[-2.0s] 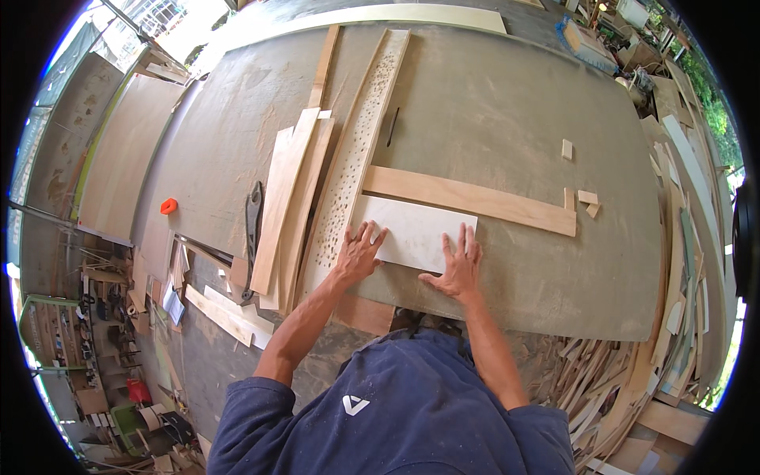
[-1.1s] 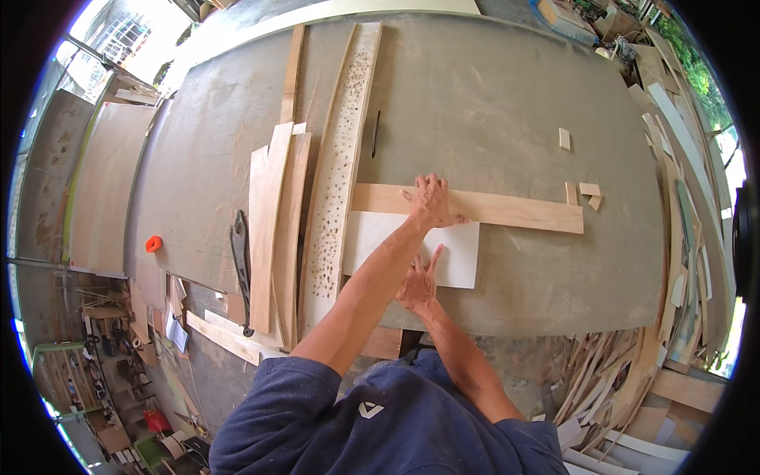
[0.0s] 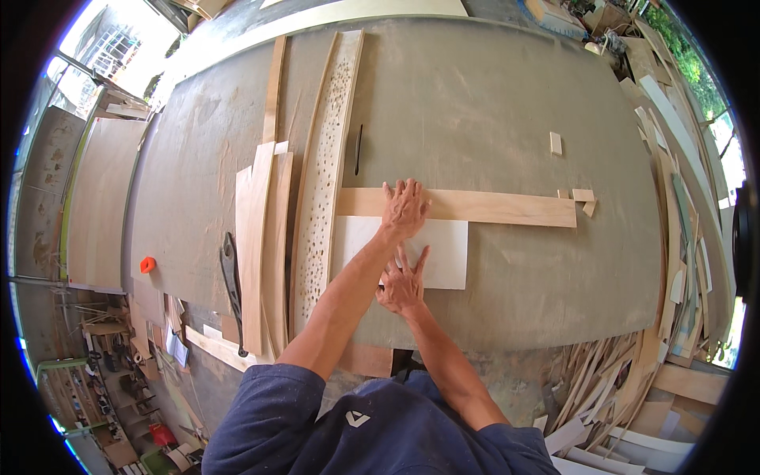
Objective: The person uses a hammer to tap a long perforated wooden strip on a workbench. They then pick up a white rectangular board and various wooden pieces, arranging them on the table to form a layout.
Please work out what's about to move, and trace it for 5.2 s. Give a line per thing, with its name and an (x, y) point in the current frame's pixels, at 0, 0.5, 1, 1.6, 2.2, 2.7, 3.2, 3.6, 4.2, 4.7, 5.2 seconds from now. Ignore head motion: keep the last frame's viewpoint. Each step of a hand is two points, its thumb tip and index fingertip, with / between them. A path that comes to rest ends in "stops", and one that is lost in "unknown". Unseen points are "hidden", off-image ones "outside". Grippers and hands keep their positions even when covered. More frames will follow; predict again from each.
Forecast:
white rectangular board: (400, 252) (399, 236) (396, 224) (396, 212) (397, 202) (400, 198) (409, 229) (458, 262) (453, 264) (451, 261) (471, 280)
long narrow wooden strip: (461, 204) (460, 183) (461, 167) (462, 158) (463, 154) (450, 94) (274, 216) (326, 303) (340, 253) (383, 220) (380, 269)
small wooden offcut block: hidden hidden hidden hidden hidden hidden (352, 151) (352, 151) (364, 138) (413, 173) (397, 170)
left hand: (429, 203)/(418, 187) (427, 181)/(416, 167) (425, 167)/(414, 152) (425, 157)/(414, 142) (426, 157)/(420, 137) (406, 105)/(401, 98) (268, 288)/(259, 285) (317, 346)/(302, 319) (318, 275)/(309, 249) (347, 242)/(337, 211) (362, 305)/(350, 281)
right hand: (375, 288)/(376, 256) (375, 264)/(376, 232) (373, 247)/(376, 215) (374, 234)/(376, 200) (370, 230)/(376, 195) (365, 227)/(380, 174) (378, 258)/(393, 201) (438, 297)/(456, 243) (452, 299)/(470, 253) (454, 294)/(471, 254) (476, 313)/(491, 276)

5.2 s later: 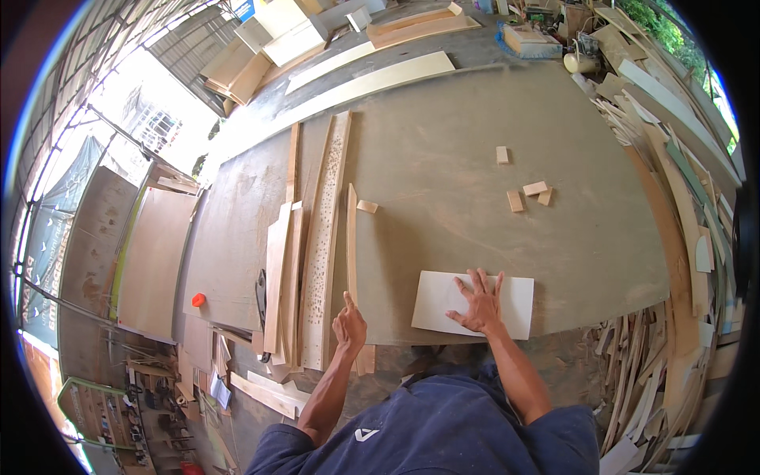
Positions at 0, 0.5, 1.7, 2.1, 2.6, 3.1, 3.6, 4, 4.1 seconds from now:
white rectangular board: (474, 304) (484, 313) (493, 255) stops
long narrow wooden strip: (353, 273) (400, 261) (424, 249) (438, 242) (470, 243) (489, 246) (502, 246) (489, 248) (485, 248)
small wooden offcut block: (367, 207) (416, 188) (496, 171) stops
left hand: (353, 313)/(342, 293) (399, 294)/(390, 276) (411, 276)/(402, 261) (431, 270)/(418, 258) (467, 270)/(452, 257) (486, 271)/(474, 261) (497, 270)/(490, 260) (480, 274)/(472, 262) (475, 274)/(467, 264)
right hand: (448, 313)/(458, 279) (462, 322)/(473, 291) (602, 318)/(610, 323) (628, 291)/(623, 296) (615, 294)/(605, 308) (610, 299)/(603, 312) (607, 305)/(602, 312) (625, 321)/(620, 321) (625, 324)/(620, 324)

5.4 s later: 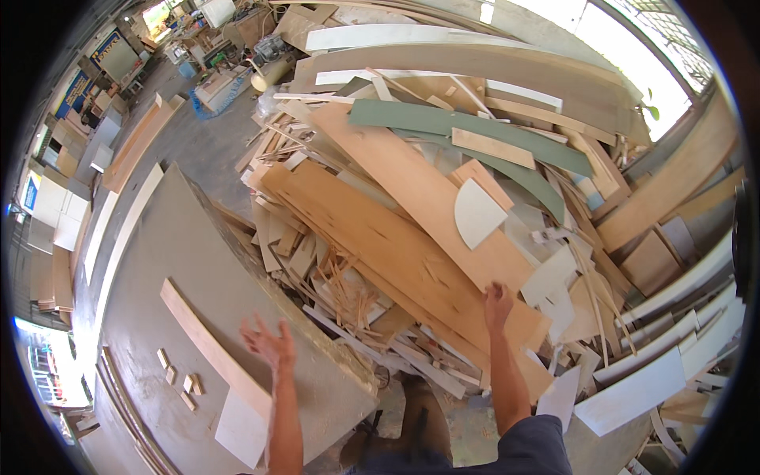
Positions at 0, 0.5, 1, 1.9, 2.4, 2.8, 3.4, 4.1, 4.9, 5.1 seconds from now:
short wide plywood plank: (493, 147) (493, 147) (499, 150) (339, 304) outside outside outside (216, 474) (203, 465) (196, 459)
left hand: (277, 327)/(246, 316) (290, 333)/(257, 314) (290, 336)/(258, 316) (245, 361)/(242, 341) outside outside outside outside (211, 474)/(203, 467) (204, 469)/(196, 461)
right hand: (489, 286)/(490, 284) (462, 165)/(469, 152) (463, 148)/(473, 142) (443, 310)/(432, 305) outside outside (238, 462)/(238, 454) outside/(234, 460) (223, 465)/(218, 450) (221, 456)/(217, 442)

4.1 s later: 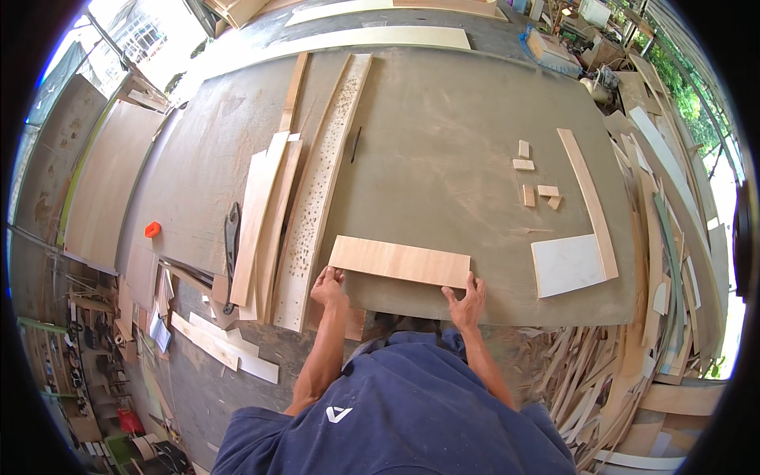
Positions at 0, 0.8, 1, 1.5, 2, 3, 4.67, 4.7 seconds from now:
white rectangular board: (570, 265) (570, 265) (570, 265) (568, 264) (566, 261) (568, 259) (378, 290) (373, 288)
short wide plywood plank: (400, 261) (388, 239) (390, 226) (392, 208) (391, 209) (394, 206) (385, 209) (385, 208)
left hand: (329, 266)/(329, 265) (370, 254)/(372, 238) (368, 242)/(371, 225) (363, 224)/(366, 210) (366, 221)/(365, 211) (406, 223)/(413, 196) (379, 222)/(379, 216) (382, 228)/(382, 220)
right hand: (444, 288)/(469, 272) (436, 263)/(459, 247) (455, 254)/(470, 241) (560, 263)/(586, 292) (548, 246)/(579, 283) (547, 238)/(576, 267) (351, 312)/(397, 279) (347, 311)/(392, 277)

